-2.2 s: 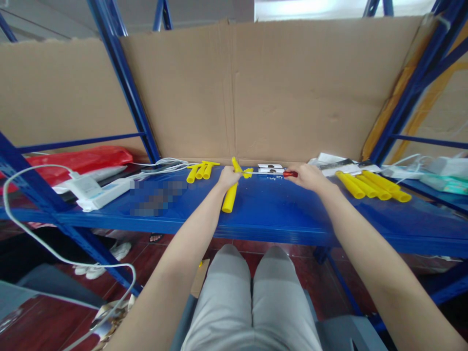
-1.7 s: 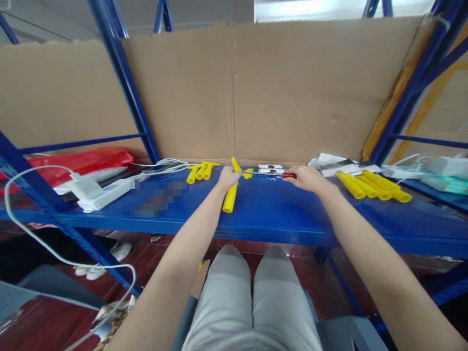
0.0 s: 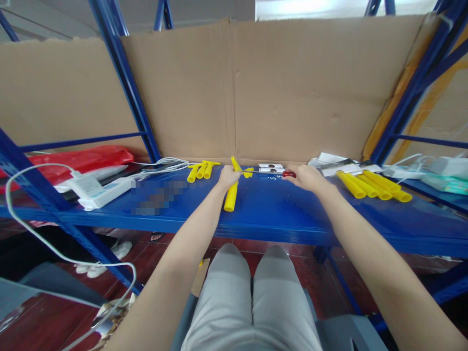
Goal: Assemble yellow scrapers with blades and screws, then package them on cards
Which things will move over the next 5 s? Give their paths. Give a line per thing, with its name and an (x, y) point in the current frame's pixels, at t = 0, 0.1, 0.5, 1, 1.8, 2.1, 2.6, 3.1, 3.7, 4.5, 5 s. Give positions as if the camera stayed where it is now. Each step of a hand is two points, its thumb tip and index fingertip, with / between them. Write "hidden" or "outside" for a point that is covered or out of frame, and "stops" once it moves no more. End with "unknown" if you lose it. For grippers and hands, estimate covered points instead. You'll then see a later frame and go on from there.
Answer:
yellow T-shaped scraper: (233, 189) (233, 189) (233, 190) (233, 190) (235, 190) (237, 190) (241, 192) stops
left hand: (240, 173)/(241, 175) (240, 173)/(241, 175) (240, 174)/(241, 177) (239, 174)/(241, 176) (245, 178)/(246, 178) (249, 181)/(248, 174) (251, 187)/(251, 175) (251, 186)/(249, 172) (250, 185)/(255, 178) stops
right hand: (284, 176)/(285, 174) (283, 175)/(284, 175) (285, 175)/(286, 174) (283, 177)/(285, 177) (286, 181)/(288, 181) (288, 184)/(288, 184) (289, 187)/(289, 188) (286, 185)/(287, 185) (285, 185)/(285, 183) (280, 176)/(277, 178) (273, 179)/(275, 176)

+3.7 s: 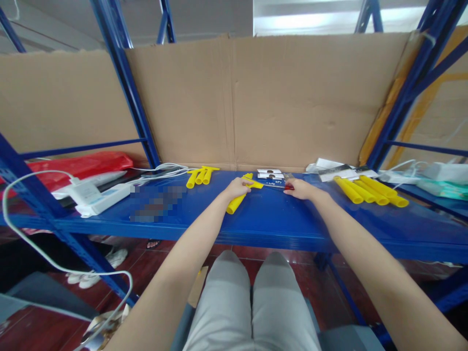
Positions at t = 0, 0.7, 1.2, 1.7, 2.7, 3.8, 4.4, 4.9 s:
right hand: (284, 191)/(283, 188) (279, 181)/(276, 184) (272, 184)/(274, 182) (272, 185)/(272, 182) (272, 182)/(273, 183) (272, 181)/(273, 184) (260, 183)/(262, 185) (262, 184)/(262, 187)

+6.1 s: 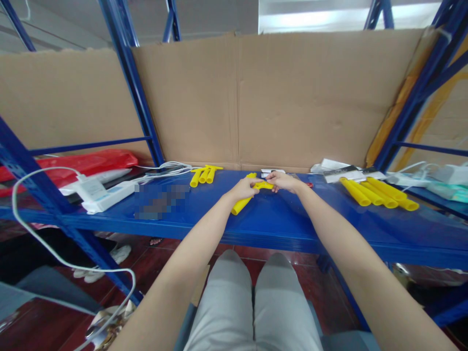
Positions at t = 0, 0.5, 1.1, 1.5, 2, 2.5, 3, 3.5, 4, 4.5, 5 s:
left hand: (256, 191)/(266, 181) (259, 196)/(268, 183) (260, 190)/(266, 177) (262, 184)/(259, 171) stops
right hand: (266, 182)/(266, 180) (269, 184)/(265, 179) (265, 167)/(262, 174) (287, 177)/(283, 178) (289, 181)/(284, 182) (281, 185)/(279, 184) (289, 181)/(285, 181) (284, 182)/(285, 181) (283, 183)/(283, 180) (286, 183)/(286, 178) (284, 177)/(282, 177)

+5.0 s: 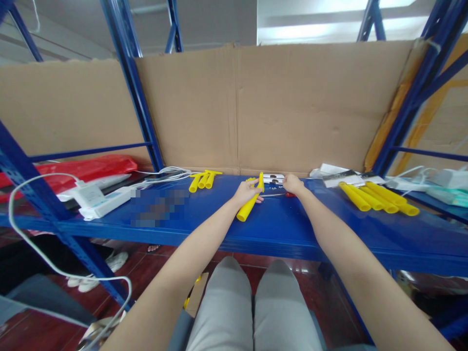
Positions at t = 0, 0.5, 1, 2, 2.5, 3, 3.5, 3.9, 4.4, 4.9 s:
left hand: (262, 190)/(260, 178) (262, 190)/(257, 178) (262, 189)/(256, 177) (263, 189)/(264, 186) (262, 193)/(265, 188) (261, 193)/(264, 189) (260, 192)/(262, 187) (260, 191)/(263, 187) (259, 190)/(261, 185) (256, 188)/(257, 183)
right hand: (283, 182)/(281, 182) (281, 183)/(278, 184) (275, 178)/(271, 179) (262, 182)/(260, 183) (260, 182)/(260, 182) (260, 184)/(260, 186) (261, 185)/(255, 186) (262, 186)/(255, 189) (264, 181)/(256, 180) unknown

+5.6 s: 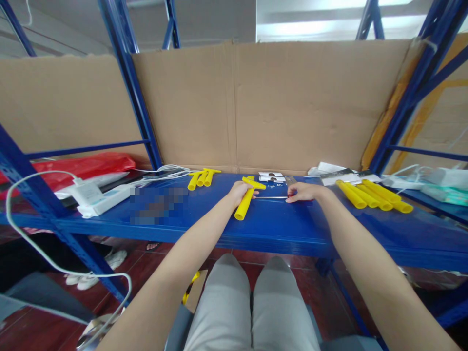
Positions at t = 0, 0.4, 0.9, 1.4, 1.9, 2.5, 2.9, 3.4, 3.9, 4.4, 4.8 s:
yellow T-shaped scraper: (246, 199) (247, 198) (248, 202) (248, 202) (248, 201) (248, 202) (248, 202) (249, 201) (244, 196) (234, 185) (233, 185)
red-handled screwdriver: (288, 197) (296, 188) (298, 174) (296, 175) (296, 174) (296, 175) (297, 175) (297, 175) (294, 169) (284, 170) (284, 169)
left hand: (253, 186)/(253, 181) (252, 185)/(250, 181) (256, 189)/(255, 185) (256, 190)/(258, 185) (257, 190)/(259, 184) (258, 190)/(259, 184) (257, 190)/(260, 184) (257, 190)/(258, 183) (252, 183)/(250, 175) (239, 172)/(238, 161) (238, 170)/(238, 161)
right hand: (285, 201)/(289, 199) (296, 191)/(296, 190) (297, 176)/(297, 175) (297, 177)/(296, 176) (297, 177)/(296, 175) (297, 177)/(296, 176) (297, 177)/(297, 176) (297, 177)/(296, 176) (293, 170)/(292, 169) (282, 172)/(285, 169) (287, 170)/(286, 170)

